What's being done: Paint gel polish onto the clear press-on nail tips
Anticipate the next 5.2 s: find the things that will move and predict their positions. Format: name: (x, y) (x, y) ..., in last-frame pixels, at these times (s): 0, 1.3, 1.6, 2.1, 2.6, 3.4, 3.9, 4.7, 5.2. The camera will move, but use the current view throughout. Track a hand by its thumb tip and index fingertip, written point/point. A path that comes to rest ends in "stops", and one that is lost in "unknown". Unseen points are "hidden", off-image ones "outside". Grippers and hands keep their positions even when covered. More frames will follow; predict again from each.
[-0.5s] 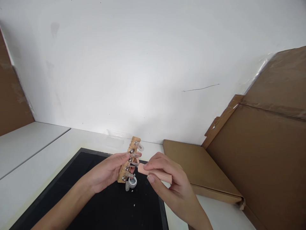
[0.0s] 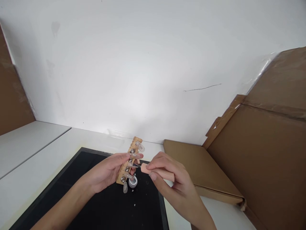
pink gel polish brush cap: (158, 172) (158, 176) (153, 174) (155, 175) (151, 173) (153, 175) (153, 172) (153, 173) (156, 169)
right hand: (151, 170)/(146, 173) (152, 173)/(147, 174) (148, 172)/(141, 173) (150, 171)/(143, 173) (147, 171)/(139, 171) (148, 171)/(141, 173) (148, 170)/(140, 170) (149, 171)/(142, 172) (152, 167)/(145, 170)

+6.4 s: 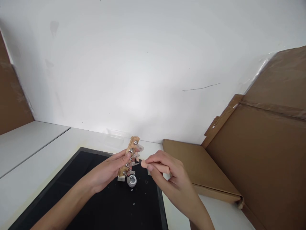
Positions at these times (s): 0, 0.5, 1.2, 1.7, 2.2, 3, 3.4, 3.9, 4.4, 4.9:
left hand: (131, 151)/(140, 148) (129, 149)/(138, 150) (132, 150)/(135, 161) (133, 150)/(136, 161) (134, 150)/(137, 160) (132, 150)/(135, 160) (131, 150)/(135, 160) (130, 149)/(136, 158) (130, 149)/(136, 158) (132, 151)/(135, 162)
right hand: (150, 162)/(145, 168) (155, 161)/(150, 163) (149, 165)/(142, 158) (148, 164)/(140, 158) (147, 164)/(139, 158) (149, 164)/(141, 159) (150, 162)/(143, 159) (152, 163)/(144, 161) (152, 163)/(145, 159) (147, 165)/(138, 158)

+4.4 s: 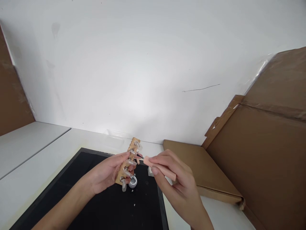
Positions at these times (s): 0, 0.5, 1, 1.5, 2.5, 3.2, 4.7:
pink gel polish brush cap: (159, 169) (153, 167) (154, 168) (156, 167) (157, 167) (162, 169) (159, 168)
left hand: (131, 150)/(138, 159) (133, 153)/(136, 164) (133, 153)/(135, 163) (133, 152)/(137, 160) (131, 151)/(136, 159) (127, 146)/(138, 149) (129, 149)/(139, 154)
right hand: (153, 165)/(146, 161) (149, 166)/(140, 160) (150, 166)/(141, 162) (153, 166)/(145, 164) (154, 164)/(145, 162) (156, 165)/(151, 163) (153, 165)/(148, 164)

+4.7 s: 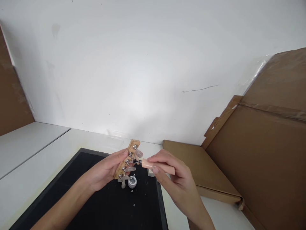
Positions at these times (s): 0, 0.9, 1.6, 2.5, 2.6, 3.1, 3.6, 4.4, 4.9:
left hand: (128, 149)/(139, 153) (127, 147)/(137, 154) (130, 148)/(137, 159) (130, 148)/(138, 159) stops
right hand: (152, 164)/(147, 163) (156, 163)/(151, 163) (151, 167)/(145, 161) (153, 169)/(143, 160) (153, 169)/(142, 161) (153, 171)/(139, 166) (156, 172)/(141, 168) (158, 173)/(142, 172) (157, 174)/(141, 173)

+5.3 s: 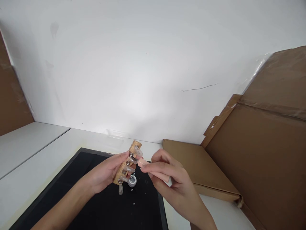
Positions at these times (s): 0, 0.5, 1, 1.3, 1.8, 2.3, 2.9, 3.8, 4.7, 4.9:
wooden holder with clear nail tips: (127, 163) (126, 162) (125, 163) (125, 161) (123, 159) (123, 159) (124, 156) (131, 160) (132, 160) (132, 162)
pink gel polish brush cap: (153, 171) (157, 169) (157, 168) (158, 168) (158, 168) (157, 167) (159, 163) (179, 164) (163, 155) (157, 155)
left hand: (131, 149)/(139, 161) (129, 151)/(136, 159) (130, 152)/(137, 159) (127, 149)/(137, 156) (125, 142)/(132, 152) (125, 143)/(132, 150) (126, 141)/(132, 148) (132, 144)/(138, 152) (134, 145)/(139, 153) (133, 146)/(139, 155)
right hand: (155, 172)/(139, 173) (156, 170)/(143, 167) (156, 169)/(145, 165) (156, 169)/(145, 165) (156, 169)/(144, 165) (154, 168)/(144, 165) (156, 164)/(147, 159) (171, 163)/(170, 158) (157, 155)/(155, 151) (152, 155)/(149, 151)

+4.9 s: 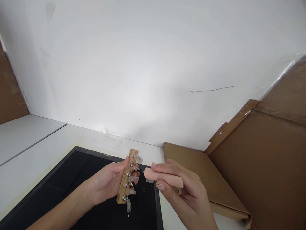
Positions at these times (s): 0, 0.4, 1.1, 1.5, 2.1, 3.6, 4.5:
wooden holder with clear nail tips: (128, 176) (128, 177) (126, 179) (127, 179) (128, 181) outside outside
pink gel polish brush cap: (163, 178) (155, 174) (161, 178) (166, 179) (165, 175) (158, 227) (149, 221)
left hand: (131, 155)/(137, 167) (131, 155)/(137, 167) (131, 156)/(137, 172) (130, 155)/(138, 172) (132, 156)/(140, 174) (122, 222)/outside (121, 224)/outside
right hand: (156, 176)/(152, 170) (148, 175)/(144, 169) (154, 173)/(150, 176) (158, 174)/(153, 176) (159, 172)/(153, 169) (161, 215)/(152, 217) (149, 209)/(142, 212)

